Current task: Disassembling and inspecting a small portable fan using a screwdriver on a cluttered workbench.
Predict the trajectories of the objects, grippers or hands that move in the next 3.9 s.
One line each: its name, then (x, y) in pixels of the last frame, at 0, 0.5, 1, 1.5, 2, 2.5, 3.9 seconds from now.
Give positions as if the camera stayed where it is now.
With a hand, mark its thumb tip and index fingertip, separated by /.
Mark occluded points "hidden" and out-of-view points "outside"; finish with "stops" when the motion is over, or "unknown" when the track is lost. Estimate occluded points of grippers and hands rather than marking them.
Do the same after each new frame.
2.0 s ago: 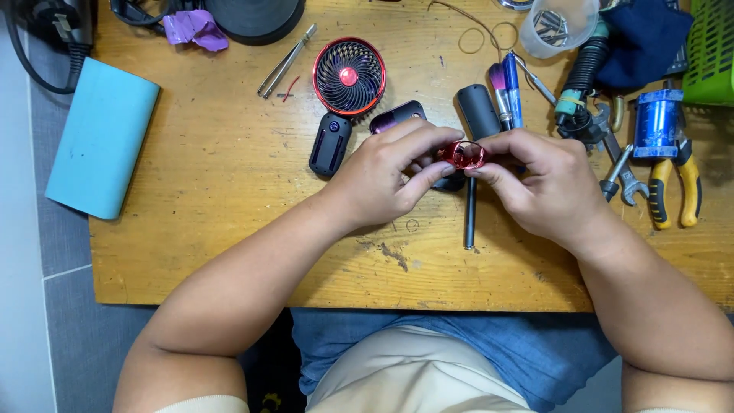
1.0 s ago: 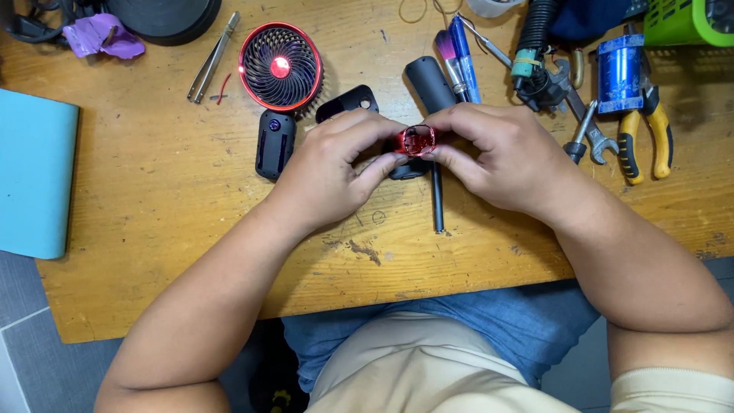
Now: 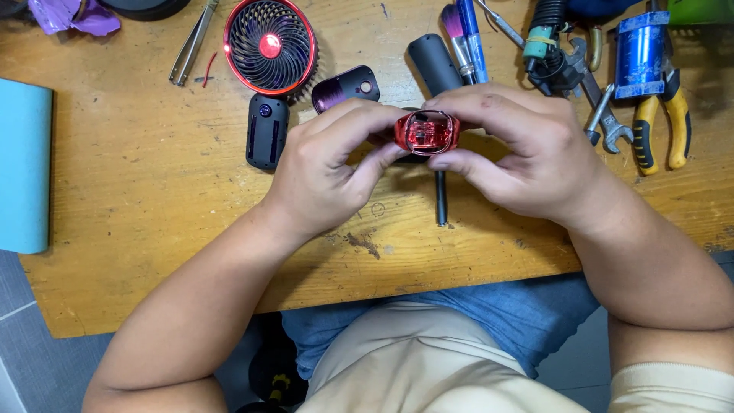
shiny red plastic housing frame: (427, 132) (419, 116) (421, 119) (427, 112) (424, 118) (440, 113) (417, 131)
left hand: (402, 142)/(407, 119) (410, 156)/(413, 121) (409, 151)/(427, 152) (414, 163)/(413, 156) (415, 173)/(420, 158) (406, 182)/(386, 127) (405, 162)/(407, 114)
right hand: (428, 162)/(432, 109) (425, 169)/(432, 128) (428, 181)/(425, 161) (437, 160)/(437, 147) (432, 172)/(439, 163) (448, 162)/(447, 149) (425, 145)/(418, 97)

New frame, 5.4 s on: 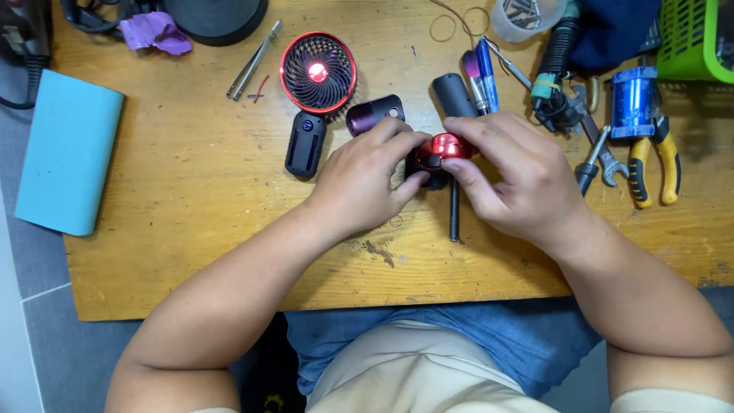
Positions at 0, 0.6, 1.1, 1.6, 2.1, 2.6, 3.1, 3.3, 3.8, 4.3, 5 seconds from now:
shiny red plastic housing frame: (445, 149) (415, 109) (390, 117) (404, 118) (419, 140) (419, 138) (416, 141) (418, 143) (405, 139) (408, 139) (417, 135)
plain black cover panel: (454, 98) (454, 98) (454, 100) (471, 95) (447, 133) (452, 145) (443, 149) (445, 151) (425, 139) (422, 131) (438, 139)
left hand: (426, 179)/(428, 141) (384, 112)/(405, 113) (361, 100)/(397, 83) (380, 106)/(387, 95) (403, 136)/(419, 93) (422, 157)/(415, 105) (427, 177)/(426, 112) (432, 180)/(429, 112) (413, 147)/(412, 108) (404, 131)/(416, 112) (430, 160)/(421, 101)
right hand: (445, 159)/(449, 124) (479, 123)/(466, 97) (443, 130)/(461, 95) (495, 106)/(504, 73) (441, 163)/(448, 108) (443, 169)/(466, 115) (436, 175)/(450, 130) (439, 180)/(451, 129) (426, 206)/(438, 140) (433, 176)/(440, 130) (440, 175)/(448, 126)

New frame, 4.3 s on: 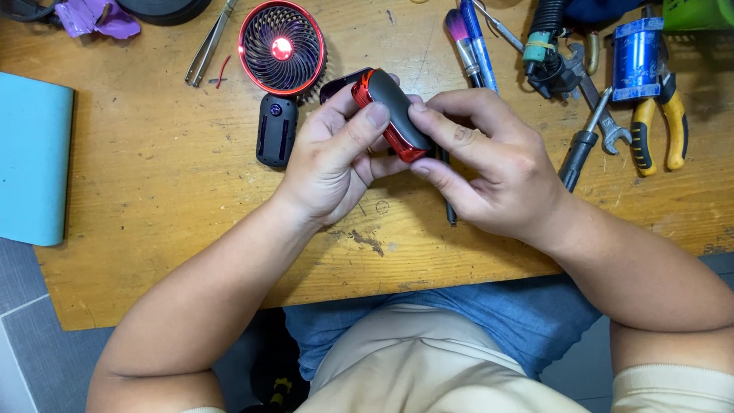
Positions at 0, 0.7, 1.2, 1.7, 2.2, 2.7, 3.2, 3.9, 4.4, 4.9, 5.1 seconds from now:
shiny red plastic housing frame: (384, 119) (394, 115) (391, 113) (368, 136) (364, 134) (380, 144) (375, 123) (388, 124) (389, 123) (383, 127) (388, 129)
plain black cover panel: (399, 110) (418, 117) (448, 96) (437, 109) (428, 93) (420, 129) (431, 104) (417, 127) (411, 125) (395, 118) (403, 124)
left hand: (380, 111)/(392, 89) (410, 141)/(396, 76) (374, 111)/(381, 52) (370, 115)/(401, 80) (373, 103)/(369, 46) (383, 127)/(410, 85) (381, 125)/(381, 62) (408, 151)/(392, 82) (407, 144)/(392, 78) (385, 125)/(375, 78) (400, 138)/(377, 88)
right hand: (415, 159)/(417, 108) (422, 158)/(428, 103) (443, 123)/(473, 51) (448, 126)/(447, 116) (438, 148)/(433, 98) (418, 148)/(428, 127) (435, 147)/(459, 83) (419, 170)/(423, 114) (414, 173)/(420, 112) (404, 172)/(410, 125) (394, 183)/(416, 129)

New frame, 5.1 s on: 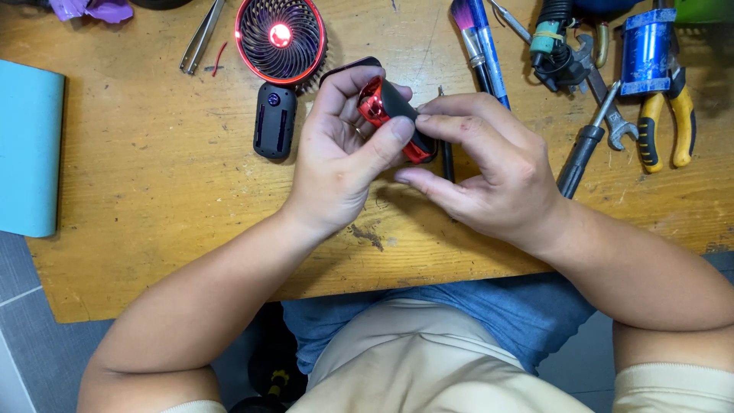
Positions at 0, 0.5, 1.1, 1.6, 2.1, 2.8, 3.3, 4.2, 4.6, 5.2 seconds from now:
shiny red plastic housing frame: (390, 120) (407, 104) (395, 127) (403, 140) (403, 145) (413, 165) (377, 132) (379, 122) (390, 131) (385, 116)
plain black cover panel: (406, 115) (410, 110) (396, 128) (405, 140) (403, 147) (416, 165) (378, 132) (382, 121) (392, 130) (380, 103)
black and purple cover panel with hole and logo: (351, 71) (351, 71) (351, 71) (351, 71) (351, 71) (351, 71) (433, 49) (413, 112) (413, 121) (400, 135)
left hand: (403, 129)/(379, 77) (376, 107)/(389, 45) (376, 106)/(407, 70) (391, 110)/(428, 114) (387, 103)/(436, 119) (409, 137)/(442, 154) (359, 98)/(412, 105) (361, 103)/(407, 92) (376, 118)/(413, 108) (373, 127)/(398, 85)
right hand: (395, 176)/(419, 121) (427, 138)/(433, 92) (418, 157)/(424, 91) (393, 205)/(414, 99) (393, 189)/(406, 109) (375, 72)/(372, 21) (439, 40)/(429, 36) (424, 128)/(441, 67) (413, 148)/(426, 93) (390, 161)/(418, 109)

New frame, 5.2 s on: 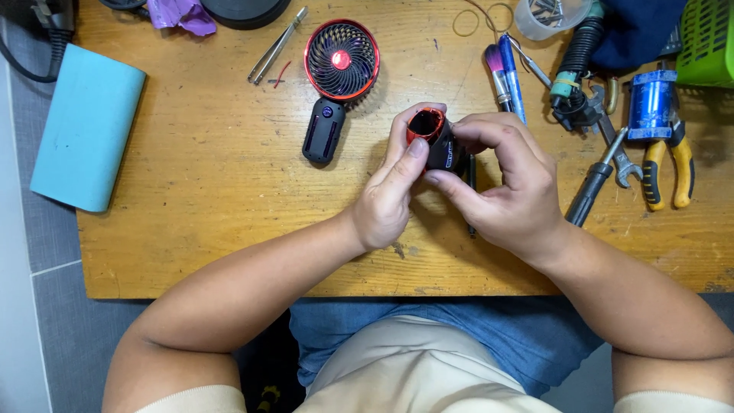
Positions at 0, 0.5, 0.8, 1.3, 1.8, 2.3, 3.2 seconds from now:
plain black cover panel: (424, 124) (424, 134) (426, 136) (425, 140) (425, 138) (425, 134) hidden
left hand: (418, 142)/(439, 111) (417, 156)/(437, 117) (418, 158)/(439, 118) (418, 164)/(437, 120) (424, 165)/(440, 120) (445, 164)/(446, 126) (404, 126)/(454, 121)
right hand: (428, 173)/(458, 131) (427, 177)/(458, 134) (428, 179)/(460, 135) (425, 182)/(456, 138) (425, 180)/(456, 138) (433, 176)/(456, 143) (427, 194)/(450, 126)

